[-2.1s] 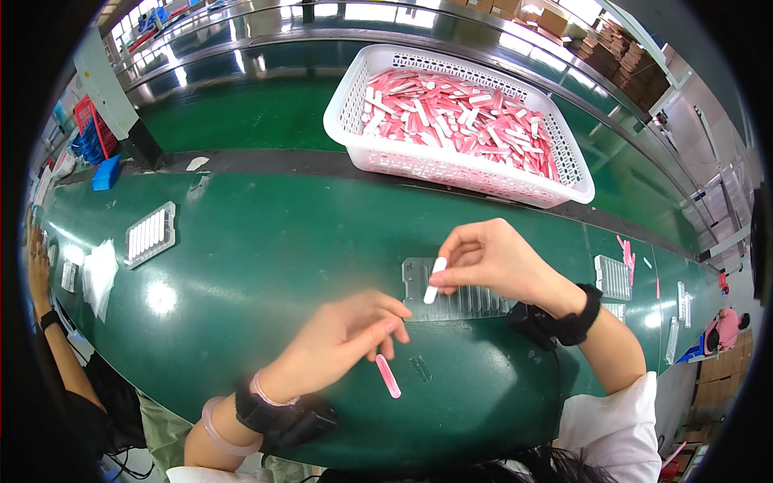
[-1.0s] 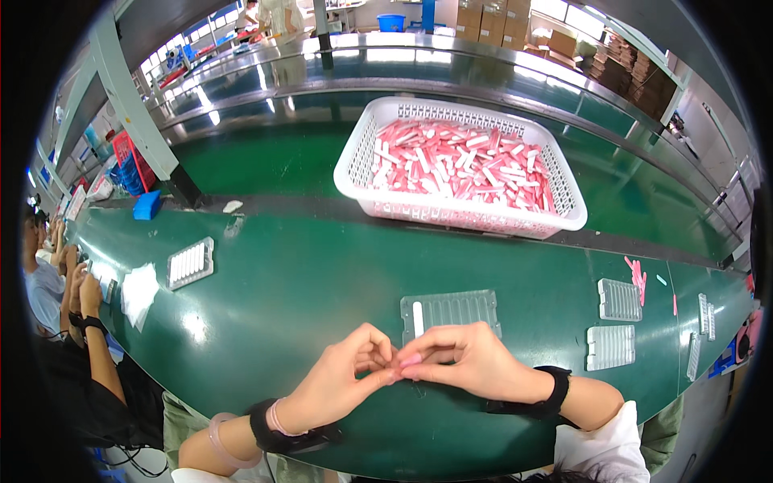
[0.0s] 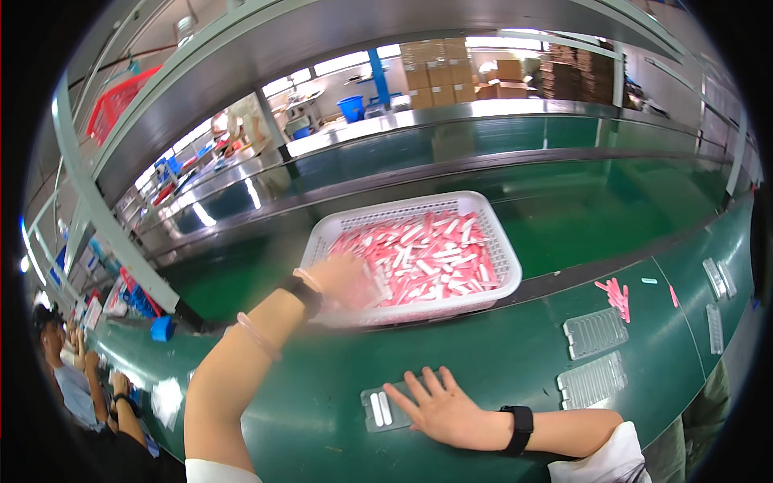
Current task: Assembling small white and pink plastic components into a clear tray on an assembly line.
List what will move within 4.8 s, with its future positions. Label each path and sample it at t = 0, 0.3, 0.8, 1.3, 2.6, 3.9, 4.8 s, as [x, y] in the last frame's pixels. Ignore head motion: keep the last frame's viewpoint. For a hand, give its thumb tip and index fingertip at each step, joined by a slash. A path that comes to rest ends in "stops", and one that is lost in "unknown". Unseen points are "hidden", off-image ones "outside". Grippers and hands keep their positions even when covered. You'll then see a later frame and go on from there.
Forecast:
left hand: [346, 304]/[360, 266] [388, 295]/[401, 268] [400, 284]/[403, 277] [352, 295]/[363, 274] [350, 284]/[352, 244] [315, 282]/[302, 271] [354, 266]/[351, 265]
right hand: [413, 425]/[389, 386] [407, 422]/[385, 384] [404, 424]/[386, 388] [406, 423]/[388, 387] [409, 421]/[396, 386] [504, 253]/[509, 249] [500, 252]/[505, 248]

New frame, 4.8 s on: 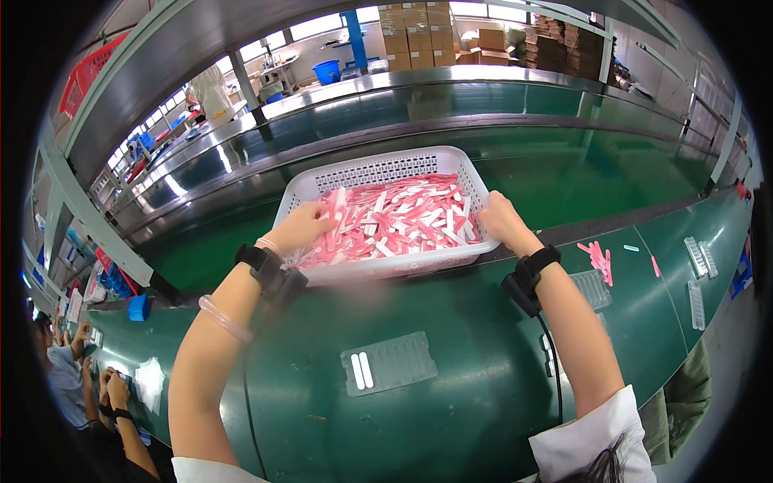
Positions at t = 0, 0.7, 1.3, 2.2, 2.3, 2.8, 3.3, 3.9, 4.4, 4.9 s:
bunch of pink and white sticks: [331, 211] [311, 206] [349, 382] [341, 398] [339, 398] [355, 404] [342, 398] stops
white and pink plastic stick: hidden hidden hidden hidden hidden [376, 390] [363, 405] [376, 345] [372, 365] [376, 365]
left hand: [333, 223]/[330, 223] [312, 184]/[317, 187] [359, 394]/[364, 390] [344, 389]/[362, 386] [340, 387]/[359, 386] [362, 410]/[373, 405] [347, 395]/[358, 397] [348, 389]/[359, 384] [347, 389]/[357, 382] [350, 392]/[356, 389]
right hand: [483, 210]/[487, 207] [486, 209]/[490, 204] [375, 379]/[365, 354] [352, 427]/[349, 407] [353, 429]/[348, 408] [374, 380]/[379, 376] [372, 416]/[360, 405] [390, 352]/[381, 343] [375, 393]/[368, 368] [388, 346]/[395, 345]

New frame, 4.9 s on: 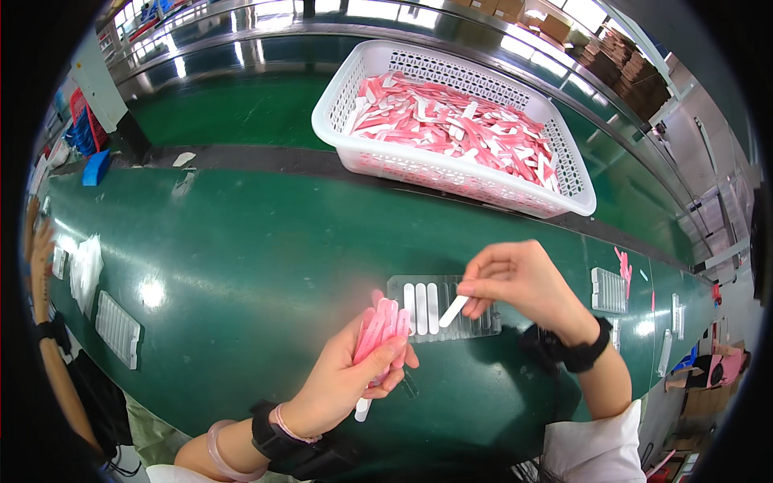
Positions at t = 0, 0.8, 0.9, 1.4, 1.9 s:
bunch of pink and white sticks: [380, 342] [382, 343] [378, 342] [394, 352] [385, 347]
white and pink plastic stick: hidden [462, 266] [457, 274] [461, 290] [461, 290]
white and pink plastic stick: hidden hidden hidden [424, 340] [467, 305]
left hand: [399, 340]/[403, 335] [400, 339]/[411, 334] [396, 338]/[409, 335] [414, 352]/[421, 352] [400, 341]/[410, 343]
right hand: [463, 286]/[465, 285] [481, 284]/[483, 274] [476, 313]/[466, 298] [439, 332]/[435, 326] [486, 347]/[479, 327]

